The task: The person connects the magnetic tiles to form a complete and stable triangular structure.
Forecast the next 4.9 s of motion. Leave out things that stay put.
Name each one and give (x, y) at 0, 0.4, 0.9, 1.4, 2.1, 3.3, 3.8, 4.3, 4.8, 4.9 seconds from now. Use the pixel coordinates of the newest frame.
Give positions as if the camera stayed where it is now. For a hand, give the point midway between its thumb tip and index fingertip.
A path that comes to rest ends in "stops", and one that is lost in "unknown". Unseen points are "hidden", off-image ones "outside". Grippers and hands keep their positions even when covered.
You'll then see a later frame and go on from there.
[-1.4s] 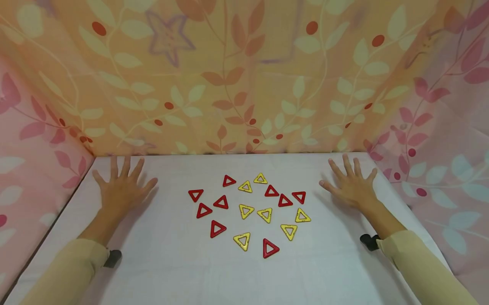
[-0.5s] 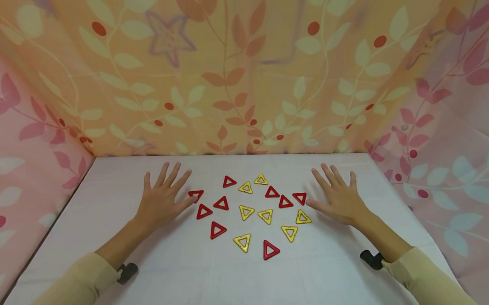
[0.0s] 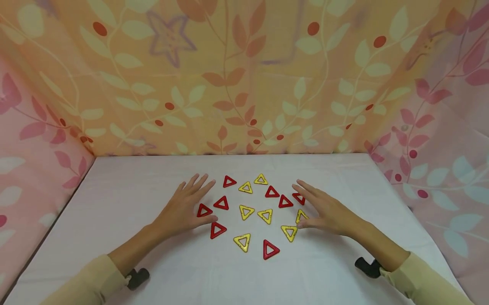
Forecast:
red triangular magnetic tile: (270, 249) (270, 249) (270, 249) (270, 249) (270, 249) (264, 245) (261, 244) stops
left hand: (214, 202) (224, 210) (233, 220) (240, 231) (243, 240) (247, 240) (248, 238) stops
right hand: (294, 208) (286, 220) (277, 234) (272, 245) (268, 249) (263, 251) (260, 248) stops

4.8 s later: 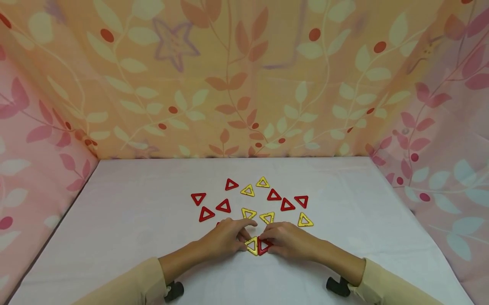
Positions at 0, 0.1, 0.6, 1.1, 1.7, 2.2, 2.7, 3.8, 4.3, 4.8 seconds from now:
red triangular magnetic tile: (221, 231) (221, 231) (221, 231) (221, 231) (221, 231) (221, 231) (221, 231) (226, 233) (233, 233) (237, 233)
left hand: (252, 240) (253, 239) (254, 237) (256, 234) (255, 234) (250, 230) (225, 217) (226, 227) (233, 230) (237, 230)

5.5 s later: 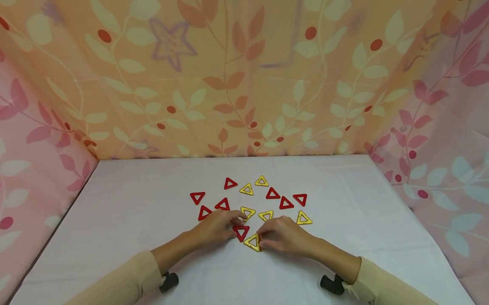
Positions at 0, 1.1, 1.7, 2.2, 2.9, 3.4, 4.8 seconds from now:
red triangular magnetic tile: (241, 232) (248, 233) (248, 232) (248, 232) (248, 232) (249, 233) (252, 235)
left hand: (242, 229) (248, 230) (248, 228) (249, 229) (250, 226) (249, 231) (252, 242)

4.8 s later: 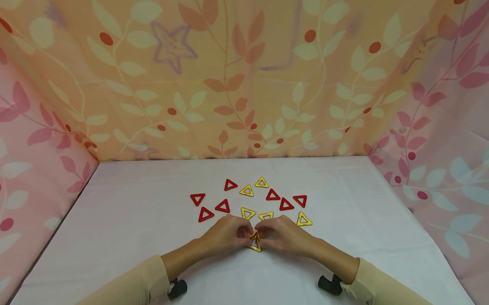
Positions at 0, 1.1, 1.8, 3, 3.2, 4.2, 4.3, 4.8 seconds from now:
yellow triangular magnetic tile: hidden hidden hidden (290, 235) (290, 236) (280, 238) (279, 238) (273, 237)
left hand: (252, 243) (251, 231) (252, 236) (248, 240) stops
right hand: (255, 240) (254, 238) (257, 238) (293, 233) (292, 235) (281, 238) (280, 238) (274, 239)

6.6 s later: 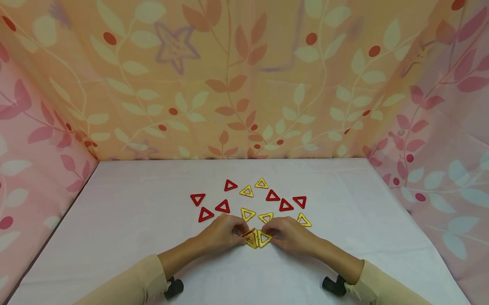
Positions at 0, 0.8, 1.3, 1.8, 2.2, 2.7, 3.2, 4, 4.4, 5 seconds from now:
yellow triangular magnetic tile: hidden (251, 240) (251, 239) (251, 239) (251, 240) (251, 240) (251, 240) (252, 249) (252, 253) (251, 253)
red triangular magnetic tile: hidden hidden hidden hidden hidden hidden (256, 237) (257, 245) (258, 249) (259, 250)
red triangular magnetic tile: hidden (248, 234) (248, 234) (248, 234) (248, 234) (247, 234) (248, 234) (249, 244) stops
yellow triangular magnetic tile: (264, 238) (262, 238) (260, 238) (259, 238) (258, 239) (255, 240) (253, 240) (254, 249) stops
right hand: (264, 239) (262, 237) (259, 236) (257, 238) (255, 239) (252, 238) (252, 239) (254, 247) (256, 249) (269, 218)

